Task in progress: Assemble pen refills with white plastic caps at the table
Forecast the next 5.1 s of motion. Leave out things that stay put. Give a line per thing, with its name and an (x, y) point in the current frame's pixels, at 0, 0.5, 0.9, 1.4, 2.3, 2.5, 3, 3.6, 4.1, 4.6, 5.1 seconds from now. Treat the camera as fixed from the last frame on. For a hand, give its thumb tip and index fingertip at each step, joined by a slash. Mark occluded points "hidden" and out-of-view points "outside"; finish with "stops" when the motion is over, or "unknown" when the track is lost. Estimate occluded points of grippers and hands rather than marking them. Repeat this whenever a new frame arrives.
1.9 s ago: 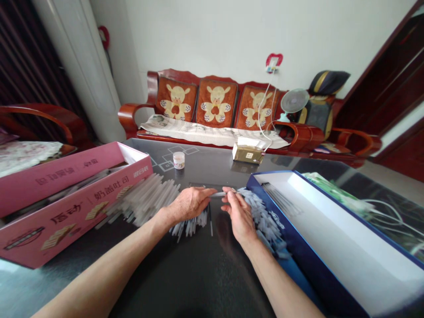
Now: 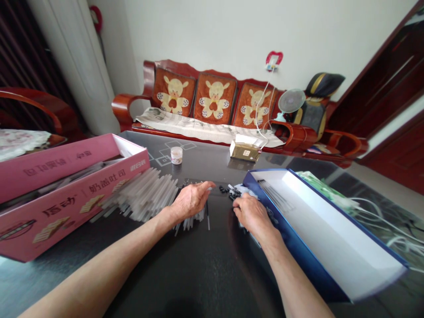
translucent white pen barrel: (208, 188) (212, 194) (214, 196) (211, 196) (213, 200) (213, 199) (213, 200) (215, 197) (205, 179) (200, 174) (206, 184)
left hand: (208, 192)/(214, 186) (211, 197)/(217, 192) (212, 200)/(219, 194) (211, 197)/(209, 200) (212, 198)/(210, 200) (212, 198)/(210, 200) (212, 199)/(209, 201) (213, 197)/(214, 195) (210, 180)/(209, 175) (203, 176)/(204, 175) (208, 186)/(209, 189)
right hand: (235, 207)/(233, 208) (224, 194)/(221, 190) (221, 196)/(217, 191) (218, 196)/(216, 192) (220, 193)/(216, 199) (220, 194)/(216, 196) (218, 194)/(215, 200) (220, 194)/(216, 199) (210, 197)/(203, 201) (224, 194)/(220, 191) (246, 221)/(243, 221)

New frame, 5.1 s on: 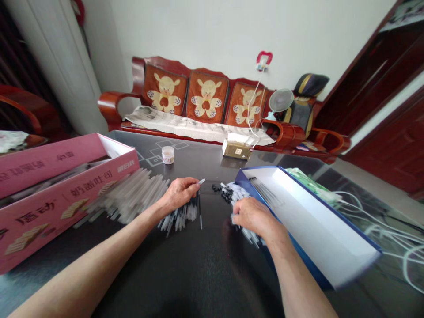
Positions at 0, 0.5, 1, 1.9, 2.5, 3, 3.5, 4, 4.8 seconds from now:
translucent white pen barrel: (198, 184) (201, 185) (200, 186) (203, 195) (203, 196) (205, 197) (213, 188) (281, 187) hidden
white plastic pen cap: hidden (229, 211) (206, 196) (210, 193) (209, 195) (209, 197) (221, 193) hidden hidden
left hand: (200, 185)/(201, 188) (202, 188)/(203, 190) (202, 188)/(204, 187) (203, 197)/(211, 194) (203, 197)/(199, 204) (203, 198)/(200, 201) (201, 193)/(211, 179) (185, 177)/(191, 164) (163, 167)/(167, 164)
right hand: (238, 218)/(235, 218) (234, 212)/(233, 214) (211, 195)/(208, 192) (214, 193)/(212, 189) (213, 194)/(212, 191) (212, 194)/(211, 193) (220, 192)/(215, 190) (290, 195)/(286, 199) (276, 176)/(272, 175)

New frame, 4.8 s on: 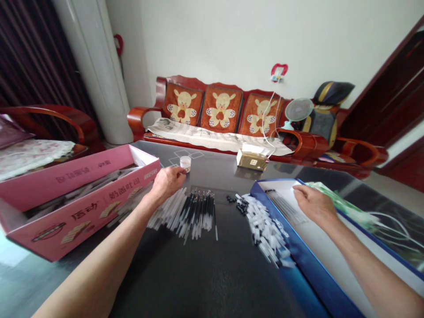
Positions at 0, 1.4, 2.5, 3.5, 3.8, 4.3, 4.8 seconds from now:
black ink pen refill: (215, 221) (221, 211) (227, 200) (229, 199) stops
left hand: (183, 176)/(185, 173) (182, 196)/(184, 197) (181, 192)/(182, 191) (181, 187)/(184, 187) (180, 182)/(184, 179) (166, 187)/(165, 184) (162, 190)/(164, 190)
right hand: (296, 191)/(291, 189) (226, 219)/(222, 216) (230, 208)/(225, 202) stops

